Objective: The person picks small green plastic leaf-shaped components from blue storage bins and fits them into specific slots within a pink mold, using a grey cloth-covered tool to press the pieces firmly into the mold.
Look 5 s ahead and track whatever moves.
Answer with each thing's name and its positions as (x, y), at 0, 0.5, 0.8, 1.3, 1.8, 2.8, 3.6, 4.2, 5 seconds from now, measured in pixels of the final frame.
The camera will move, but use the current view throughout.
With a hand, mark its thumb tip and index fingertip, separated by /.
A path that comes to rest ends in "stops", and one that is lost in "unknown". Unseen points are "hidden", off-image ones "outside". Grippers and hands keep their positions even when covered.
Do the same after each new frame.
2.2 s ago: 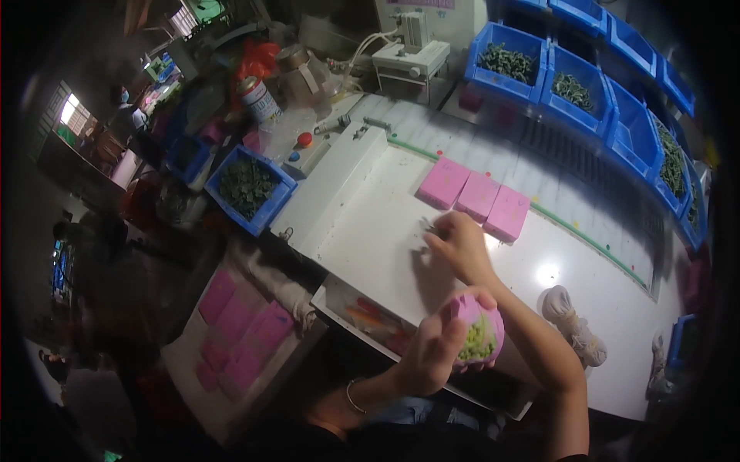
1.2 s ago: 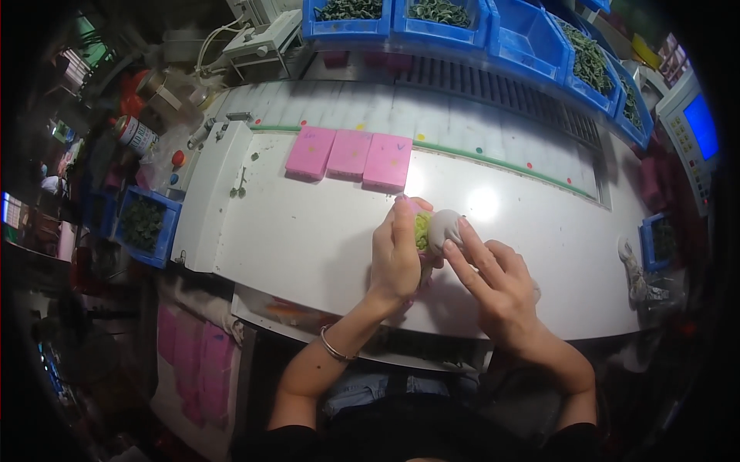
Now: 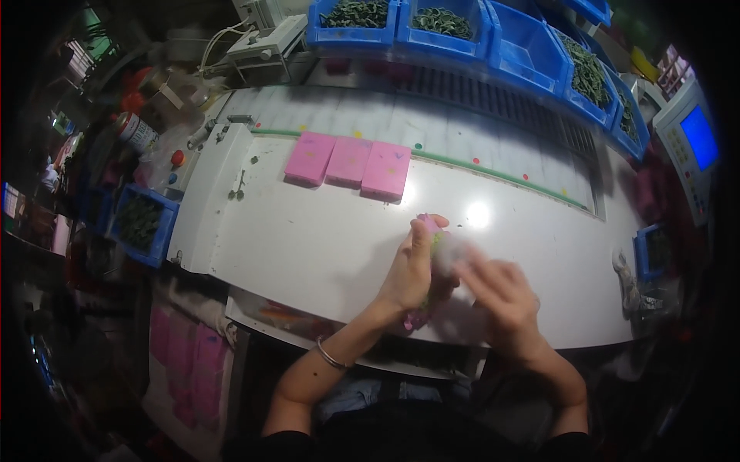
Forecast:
pink silicone mold: (430, 246) (429, 271) (426, 246) (439, 237) (442, 253) (246, 85) (256, 87) hidden hidden
pink silicone mold: (386, 171) (386, 171) (386, 171) (386, 171) (386, 171) (386, 171) (408, 183) (422, 268) (437, 259)
grey cloth-covered tool: (474, 269) (472, 262) (466, 293) (500, 264) (514, 263) stops
left hand: (411, 215)/(445, 226) (413, 221)/(455, 231) (410, 208)/(449, 224) (418, 215)/(442, 243) (463, 262)/(467, 232) (262, 93)/(253, 94) (424, 217)/(423, 179) (423, 310)/(408, 237) (411, 268)/(404, 257)
right hand: (481, 296)/(471, 254) (491, 296)/(460, 247) (476, 317)/(446, 282) (487, 291)/(483, 244) (453, 272)/(458, 252) (425, 242)/(414, 241) (430, 246)/(418, 245) (422, 296)/(430, 283) (465, 284)/(460, 250)

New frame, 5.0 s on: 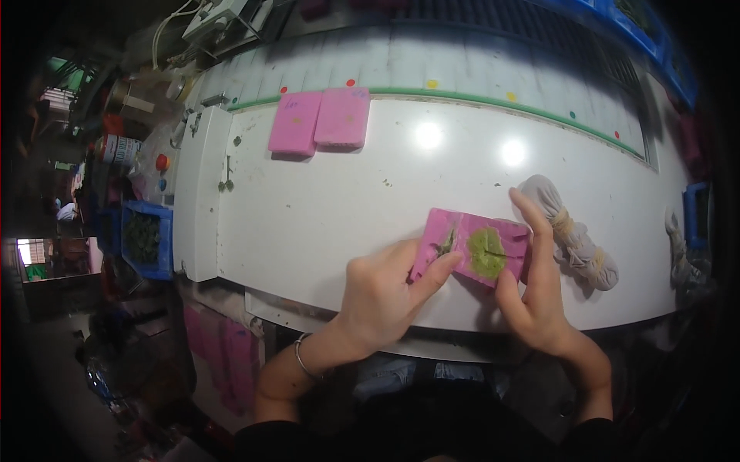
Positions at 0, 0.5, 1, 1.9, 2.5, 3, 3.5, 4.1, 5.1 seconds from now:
pink silicone mold: (472, 247) (481, 239) (486, 237) (488, 234) (397, 251) (470, 312) (450, 271) (453, 265) (456, 264)
green plastic leaf sprig: (445, 244) (474, 241) (482, 244) (482, 236) (387, 213) (482, 315) (469, 274) (473, 270) (507, 273)
left hand: (439, 253)/(430, 237) (473, 255)/(453, 267) (483, 256)/(462, 269) (479, 261)/(457, 259) (314, 218)/(440, 205) (396, 374)/(464, 175) (434, 311)/(473, 215) (422, 248)/(472, 222) (425, 226)/(475, 227)
right hand: (509, 269)/(502, 224) (467, 266)/(483, 268) (472, 269)/(490, 275) (479, 261)/(492, 272) (474, 344)/(448, 340) (541, 224)/(452, 253) (509, 280)/(492, 275) (506, 286)/(496, 275) (510, 277)/(511, 271)

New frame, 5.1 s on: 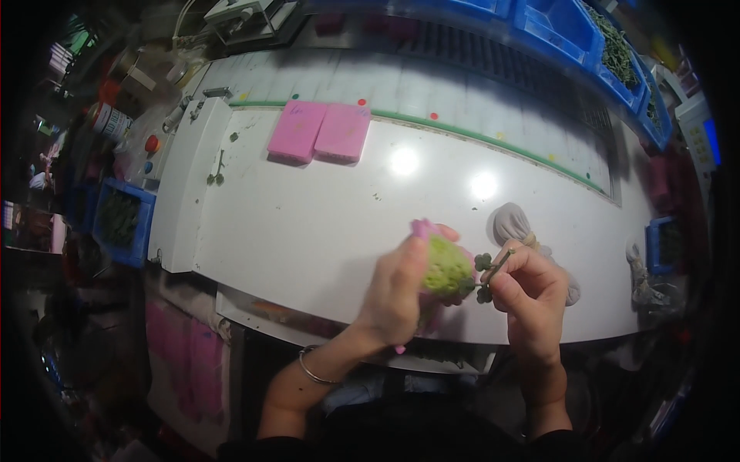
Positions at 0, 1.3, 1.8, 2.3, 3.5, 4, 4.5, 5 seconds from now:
pink silicone mold: (442, 268) (433, 256) (449, 287) (419, 276) (425, 253) (225, 52) (242, 48) (233, 51)
pink silicone mold: (342, 132) (342, 132) (342, 132) (342, 132) (342, 132) (342, 132) (342, 132) (381, 161)
grey cloth-covered tool: (532, 251) (494, 276) (517, 258) (482, 313) (525, 264) stops
green plastic leaf sprig: (487, 276) (423, 228) stops
left hand: (414, 235)/(454, 242) (422, 223)/(452, 217) (435, 220)/(475, 245) (383, 196)/(450, 214) (410, 219)/(449, 249) (251, 67)/(246, 68) (262, 64)/(244, 59) (394, 185)/(398, 129)
right hand: (486, 283)/(488, 278) (493, 298)/(471, 256) (530, 284)/(505, 228) (482, 329)/(462, 297) (468, 265)/(474, 227) (429, 249)/(415, 235) (430, 262)/(409, 251) (441, 265)/(422, 254)

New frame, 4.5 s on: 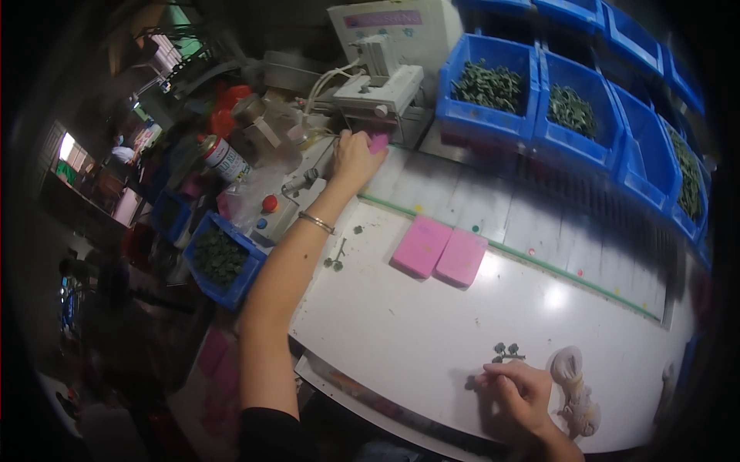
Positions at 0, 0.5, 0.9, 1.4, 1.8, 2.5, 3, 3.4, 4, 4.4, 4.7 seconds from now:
pink silicone mold: (377, 143) (380, 158) hidden hidden hidden hidden hidden hidden hidden hidden hidden
pink silicone mold: (461, 258) (492, 299) (494, 408) (490, 406) (493, 405) (513, 398) (514, 393) (514, 394) (496, 404) (496, 418) (521, 425)
green plastic leaf sprig: hidden hidden hidden hidden (486, 397) (500, 397) (508, 398) (508, 396) (480, 397) (500, 394) (515, 424)
left hand: (387, 156)/(369, 144) (491, 312)/(507, 266) (474, 426)/(496, 377) (482, 408)/(491, 372) (479, 401)/(488, 373) (498, 406)/(472, 409) (503, 407)/(479, 409) (502, 404)/(480, 409) (490, 433)/(506, 356) (459, 400)/(517, 356) (475, 437)/(540, 356)
right hand: (502, 378)/(489, 367) (510, 382)/(499, 372) (467, 432)/(497, 422) (486, 418)/(485, 407) (499, 417)/(493, 402) (492, 415)/(501, 416) (496, 412)/(502, 416) (495, 410)/(500, 414) (500, 421)/(481, 433) (559, 401)/(547, 387) (559, 381)/(514, 397)

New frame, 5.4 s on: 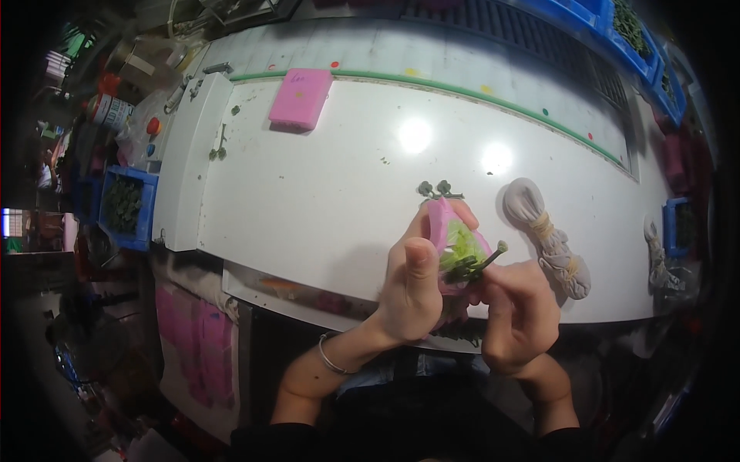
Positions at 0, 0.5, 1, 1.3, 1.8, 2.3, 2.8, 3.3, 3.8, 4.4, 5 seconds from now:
pink silicone mold: (458, 248) (452, 243) (455, 241) (449, 241) (422, 250) (437, 241) (442, 231) (430, 239) (419, 238) (424, 232) (448, 232)
grey cloth-covered tool: (547, 239) (547, 239) (547, 239) (547, 239) (547, 239) (528, 241) (505, 257) (497, 253) (514, 261) (483, 292) (537, 274)
green plastic leaf sprig: (473, 267) (468, 253) (478, 264) (471, 254) (479, 240) (458, 207) stops
left hand: (408, 245)/(468, 217) (386, 226)/(465, 220) (425, 250)/(465, 221) (405, 222)/(467, 223) (372, 209)/(437, 221) (391, 197)/(451, 204) (407, 191)/(452, 194) (397, 199)/(455, 202) (387, 184)/(435, 177) (374, 183)/(455, 203) (395, 183)/(475, 203)
right hand: (491, 279)/(485, 269) (500, 270)/(494, 259) (473, 282)/(474, 266) (498, 273)/(510, 257) (476, 247)/(483, 248) (533, 261)/(521, 204) (506, 279)/(488, 226) (508, 276)/(483, 217) (521, 282)/(499, 233) (489, 313)/(460, 280) (494, 294)/(495, 265)

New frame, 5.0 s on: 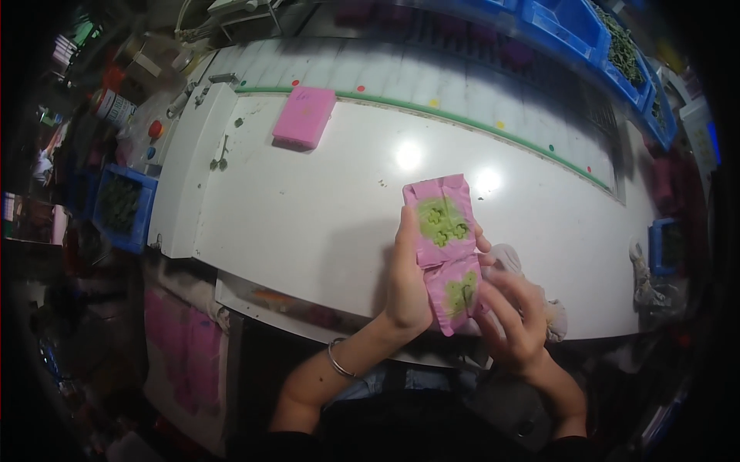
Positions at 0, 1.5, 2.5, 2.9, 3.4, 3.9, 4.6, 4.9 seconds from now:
pink silicone mold: (445, 252) (366, 171) (243, 41) hidden hidden hidden hidden hidden
pink silicone mold: (304, 117) (304, 117) (329, 112) (423, 289) (400, 293) (416, 285) (395, 279) (424, 295)
green plastic leaf sprig: hidden hidden hidden hidden hidden (397, 273) (381, 243) (422, 260)
left hand: (395, 204)/(468, 226) (357, 137)/(407, 171) (345, 127)/(317, 90) (420, 328)/(419, 244) (400, 297)/(382, 236) (401, 282)/(383, 236) (298, 228)/(422, 224) (367, 230)/(456, 241)
right hand: (483, 311)/(485, 284) (443, 227)/(468, 169) (415, 255)/(408, 230) (401, 319)/(430, 297) (413, 307)/(412, 304) (441, 314)/(424, 293) (443, 354)/(460, 366) (460, 275)/(457, 251)

